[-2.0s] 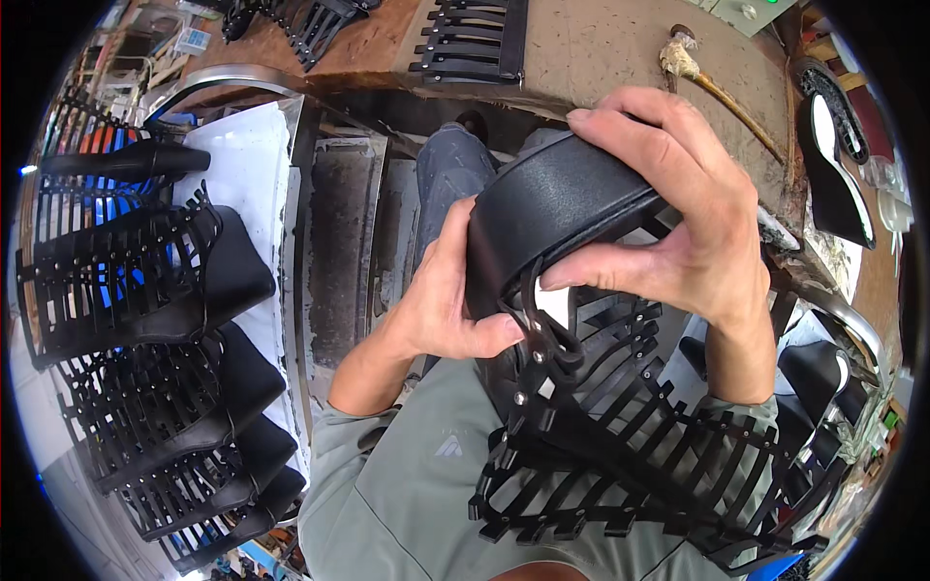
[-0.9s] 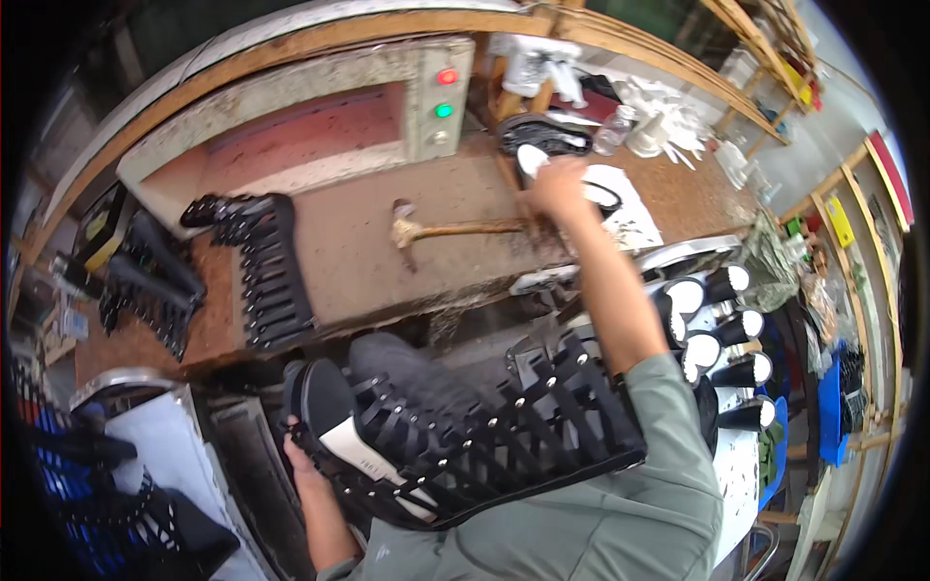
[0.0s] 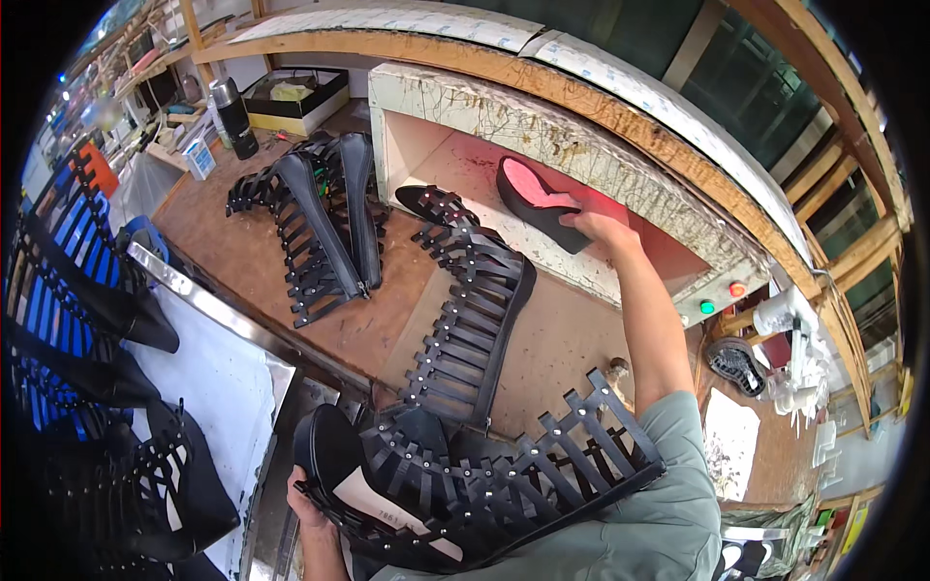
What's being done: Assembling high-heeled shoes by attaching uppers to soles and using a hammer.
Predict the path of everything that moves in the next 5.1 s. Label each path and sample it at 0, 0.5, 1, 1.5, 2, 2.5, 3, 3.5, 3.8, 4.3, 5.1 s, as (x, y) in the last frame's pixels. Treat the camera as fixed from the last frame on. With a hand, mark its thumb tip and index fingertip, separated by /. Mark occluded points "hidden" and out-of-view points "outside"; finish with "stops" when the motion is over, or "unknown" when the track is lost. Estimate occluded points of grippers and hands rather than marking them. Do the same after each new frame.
black strappy wedge sandal boot: (465, 501) (498, 529) outside outside outside outside outside outside outside outside outside
black wedge sole with white top: (542, 203) (573, 231) stops
wooden-handled hammer: (619, 378) (613, 390) (599, 492) outside outside outside (569, 576) (566, 562) outside outside outside
left hand: (291, 468)/(315, 442) (332, 461)/(364, 447) outside/(422, 501) outside/(402, 524) outside/(406, 510) outside/(427, 507) outside/(459, 505) (461, 555)/(463, 497) (433, 532)/(443, 500) (433, 535)/(445, 503) (465, 575)/(461, 497)
right hand: (565, 223)/(569, 205) (623, 386)/(619, 358) (625, 481)/(586, 469) outside outside outside outside outside outside outside outside

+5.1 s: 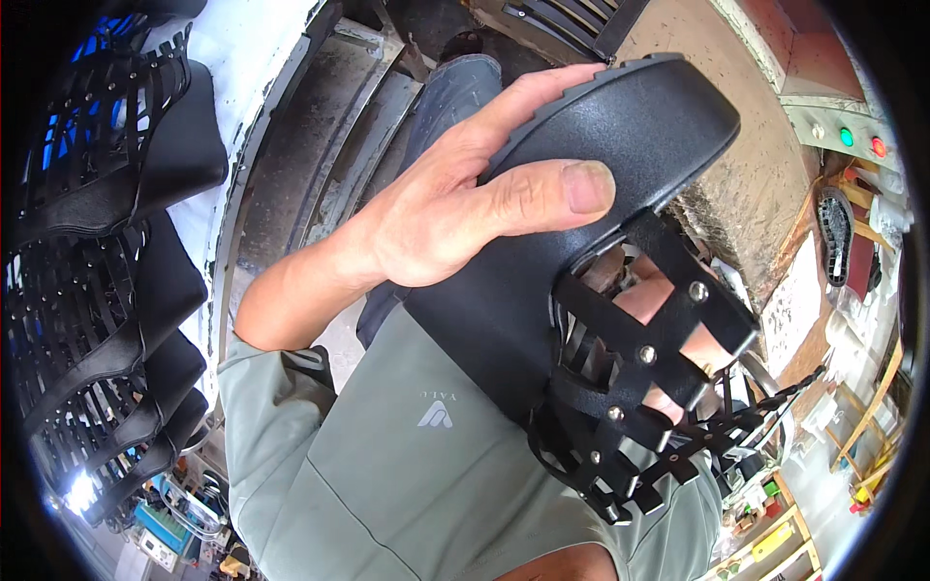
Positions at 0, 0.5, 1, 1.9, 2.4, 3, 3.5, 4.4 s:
black strappy wedge sandal boot: (581, 312) (585, 307) (561, 291) (584, 260) (663, 362) (681, 375) (680, 237) (666, 252)
wooden-handled hammer: (671, 356) (673, 342) (692, 266) (600, 317) hidden hidden (738, 285) (731, 301)
left hand: (608, 185)/(592, 90) (634, 204)/(608, 93) (559, 167)/(561, 104) (475, 290)/(481, 197) (528, 365)/(557, 263) (546, 381)/(588, 281) (696, 156)/(653, 156) (696, 117)/(656, 169)
right hand: (639, 392)/(650, 327) (655, 384)/(654, 337) (695, 275)/(690, 219) (563, 220)/(555, 201) (652, 269)/(618, 225) (641, 319)/(605, 304) (794, 303)/(715, 245) (780, 355)/(731, 257)

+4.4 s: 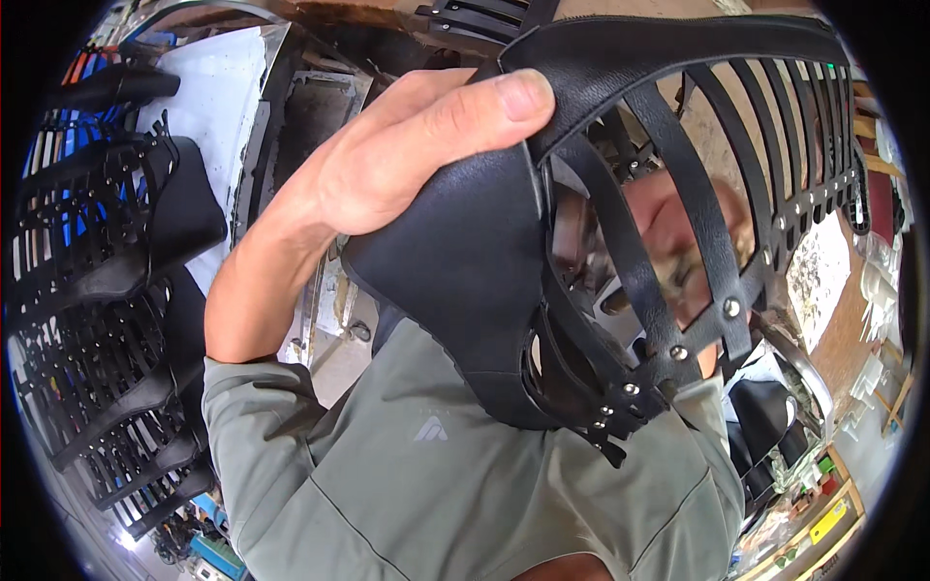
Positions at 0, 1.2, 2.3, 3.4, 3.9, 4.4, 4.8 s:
black strappy wedge sandal boot: (574, 232) (560, 220) (549, 235) (526, 225) (518, 252) (490, 174) (421, 30)
wooden-handled hammer: (661, 273) (638, 272) (622, 383) (604, 359) (593, 409) (589, 343) (715, 103)
left hand: (538, 76)/(561, 145) (392, 57)/(526, 108) (423, 291)/(454, 212) (391, 269)/(445, 224) (387, 312)/(435, 219) (344, 222)/(410, 185) (328, 163)/(367, 107)
right hand: (746, 331)/(652, 220) (689, 331)/(618, 248) (579, 465)/(563, 420) (557, 446)/(527, 383) (558, 490)/(509, 416) (561, 391)/(532, 365) (709, 105)/(711, 77)

